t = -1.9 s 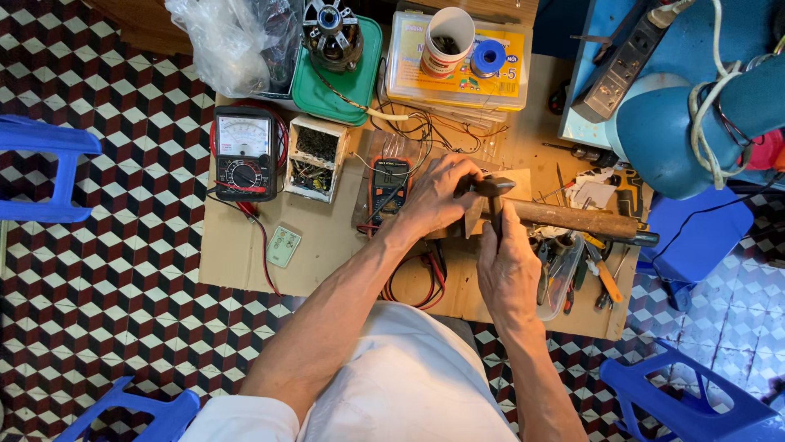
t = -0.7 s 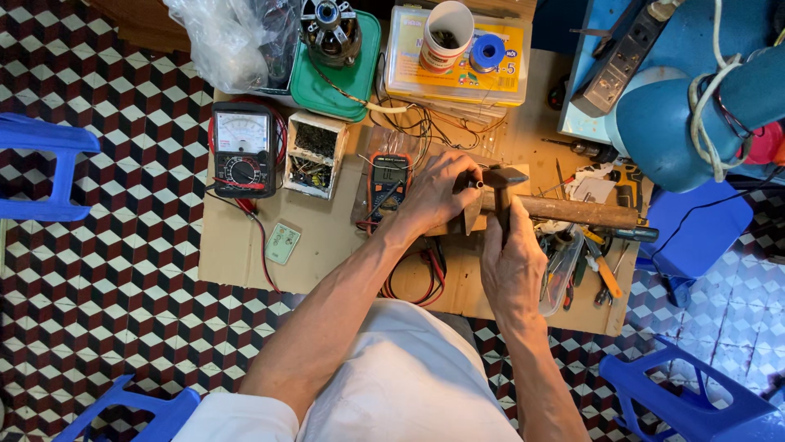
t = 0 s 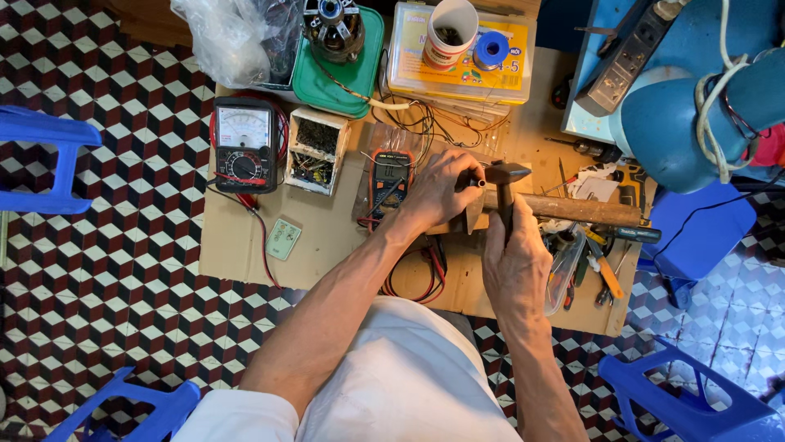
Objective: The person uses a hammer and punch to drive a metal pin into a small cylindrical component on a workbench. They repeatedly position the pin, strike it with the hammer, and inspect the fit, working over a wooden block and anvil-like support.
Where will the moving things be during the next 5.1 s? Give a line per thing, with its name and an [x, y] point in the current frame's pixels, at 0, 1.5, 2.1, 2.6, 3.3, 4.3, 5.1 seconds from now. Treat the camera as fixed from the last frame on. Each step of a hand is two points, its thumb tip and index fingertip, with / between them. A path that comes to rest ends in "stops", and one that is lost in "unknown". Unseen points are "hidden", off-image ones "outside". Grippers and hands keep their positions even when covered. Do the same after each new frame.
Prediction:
small hammer with dark wooden handle: [505, 203] [510, 202] [504, 206] [496, 210] [493, 206] [550, 281] [556, 284]
small metal tube sleeve: [480, 183] [478, 183] [478, 182] [471, 182] [468, 180] [477, 184] [565, 179]
left hand: [478, 191]/[475, 175] [479, 192]/[477, 174] [476, 192]/[475, 175] [477, 192]/[474, 174] [476, 191]/[473, 173] [479, 194]/[475, 179] [566, 186]/[566, 170]
right hand: [494, 217]/[507, 194] [496, 215]/[506, 200] [493, 220]/[503, 203] [490, 222]/[499, 205] [484, 216]/[491, 208] [543, 290]/[559, 280] [577, 190]/[576, 178]

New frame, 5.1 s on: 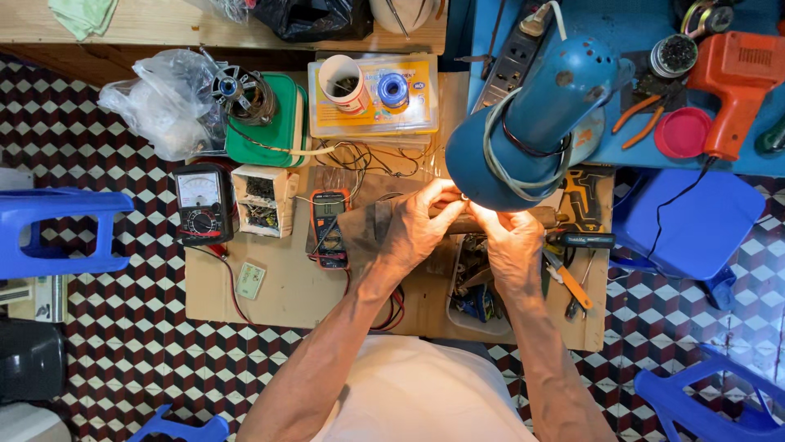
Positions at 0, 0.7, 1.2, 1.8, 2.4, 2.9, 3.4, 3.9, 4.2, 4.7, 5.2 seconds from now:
small metal tube sleeve: [464, 198] hidden hidden [395, 199] [367, 218] [291, 273] [322, 246] [351, 252] [375, 273] [422, 278] [507, 238]
motor rotor with steel shaft: [516, 248] [516, 248] [516, 248] [516, 248] [516, 248] [516, 248] [516, 248] [516, 248] [531, 240] [536, 265] [548, 300]
left hand: [464, 204]/[463, 189] [460, 200]/[459, 186] [453, 199]/[452, 186] [402, 204]/[395, 194] [362, 217]/[363, 211] [288, 278]/[290, 266] [318, 248]/[322, 249] [345, 256]/[351, 252] [369, 278]/[374, 273] [417, 280]/[420, 279] [504, 240]/[506, 245]
right hand: [475, 206]/[476, 194] [465, 199]/[469, 183] [460, 194]/[470, 175] [556, 282]/[542, 289] [574, 300]/[571, 298] [401, 298]/[403, 285] [440, 294]/[444, 288] [530, 274]/[531, 276] [522, 236]/[525, 231] [542, 247]/[538, 259] [590, 274]/[574, 264]

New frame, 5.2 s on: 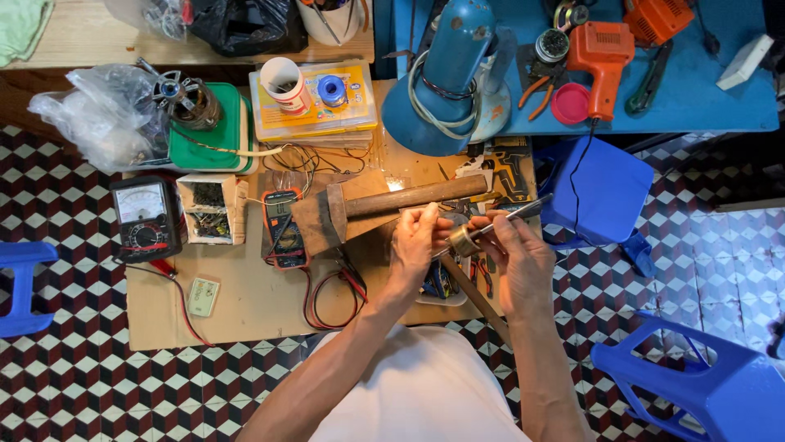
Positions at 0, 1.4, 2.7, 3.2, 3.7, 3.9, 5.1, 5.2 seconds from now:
small hammer with dark wooden handle: [464, 282] [464, 282] [464, 282] [464, 282] [464, 282] [464, 282] [447, 266] [448, 266]
small metal tube sleeve: [435, 209] [339, 214] [386, 236] [390, 237] [346, 220] [314, 200] [274, 238] [280, 229]
motor rotor with steel shaft: [464, 239] [411, 267] [401, 254] [404, 256] [399, 266] [415, 282] [452, 228] [452, 228]
left hand: [431, 209]/[437, 217] [328, 215]/[338, 214] [371, 221]/[394, 223] [373, 232]/[396, 224] [340, 219]/[349, 219] [305, 206]/[317, 203] [274, 240]/[271, 231] [283, 238]/[276, 229]
right hand: [501, 219]/[488, 215] [399, 279]/[401, 255] [393, 243]/[385, 258] [419, 230]/[402, 241] [384, 280]/[392, 253] [407, 295]/[410, 275] [445, 282]/[457, 263] [448, 282]/[456, 265]

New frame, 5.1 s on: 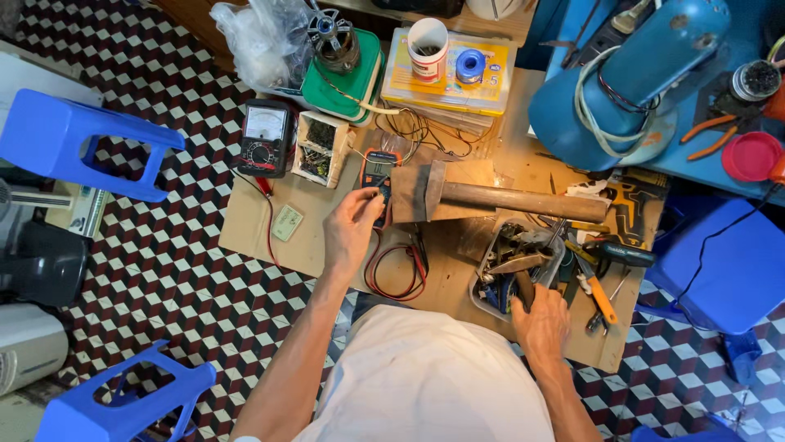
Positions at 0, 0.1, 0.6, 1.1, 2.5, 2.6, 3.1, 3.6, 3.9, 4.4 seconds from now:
small hammer with dark wooden handle: [525, 287] [525, 287] [499, 275] [445, 179] [498, 159] [515, 158] [528, 162] [534, 162] [534, 165] [540, 157]
small metal tube sleeve: [379, 195] [387, 190] [431, 179] [433, 178] [481, 181] [491, 179] [526, 168] hidden hidden hidden
left hand: [380, 198]/[378, 188] [388, 198]/[383, 188] [434, 186]/[429, 172] [435, 187]/[428, 172] [478, 191]/[485, 176] [489, 189]/[493, 174] [522, 176]/[522, 165] [527, 172]/[525, 162] [529, 172]/[529, 157] [526, 175]/[526, 165]
right hand: [516, 302]/[535, 288] [518, 303]/[533, 289] [496, 295]/[505, 276] [451, 201]/[460, 185] [497, 172]/[485, 183] [509, 172]/[494, 184] [541, 169]/[533, 172] [539, 169]/[534, 172] [540, 171]/[537, 174] [542, 164]/[541, 166]

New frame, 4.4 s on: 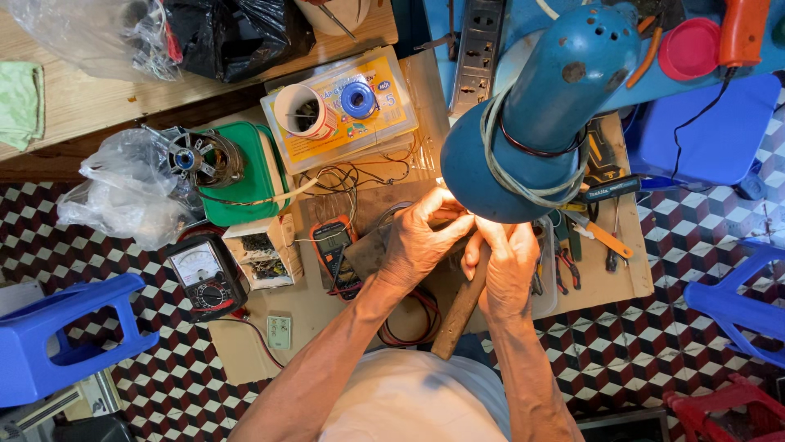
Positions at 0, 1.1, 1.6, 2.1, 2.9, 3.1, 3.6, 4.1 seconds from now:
small hammer with dark wooden handle: [478, 270] [475, 271] [473, 271] [466, 277] [457, 307] [448, 305] [421, 286] [428, 285]
small metal tube sleeve: hidden [466, 209] [463, 209] [453, 216] [400, 250] [404, 247] [410, 240] [410, 241]
left hand: [473, 217]/[467, 204] [468, 214]/[458, 205] [465, 217]/[457, 204] [454, 227]/[446, 213] [402, 256]/[393, 246] [404, 254]/[397, 244] [410, 249]/[408, 230] [409, 253]/[407, 233]
right hand: [483, 212]/[483, 207] [478, 209]/[478, 204] [475, 210]/[475, 209] [463, 216]/[469, 206] [440, 317]/[445, 308] [431, 315]/[440, 300] [413, 298]/[419, 268] [421, 298]/[430, 266]

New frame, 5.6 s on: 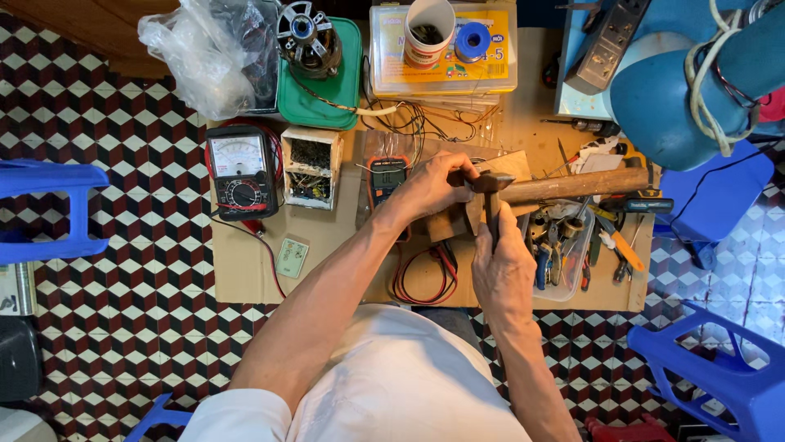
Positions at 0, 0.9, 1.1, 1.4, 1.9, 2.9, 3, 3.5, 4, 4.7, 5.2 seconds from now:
right hand: [485, 226]/[502, 197] [491, 223]/[508, 197] [491, 226]/[502, 200] [486, 224]/[498, 199] [484, 221]/[494, 196] [488, 225]/[503, 199] [486, 223]/[497, 198] [491, 228]/[504, 205] [484, 231]/[495, 206] [484, 229]/[490, 208] [488, 224]/[498, 206]

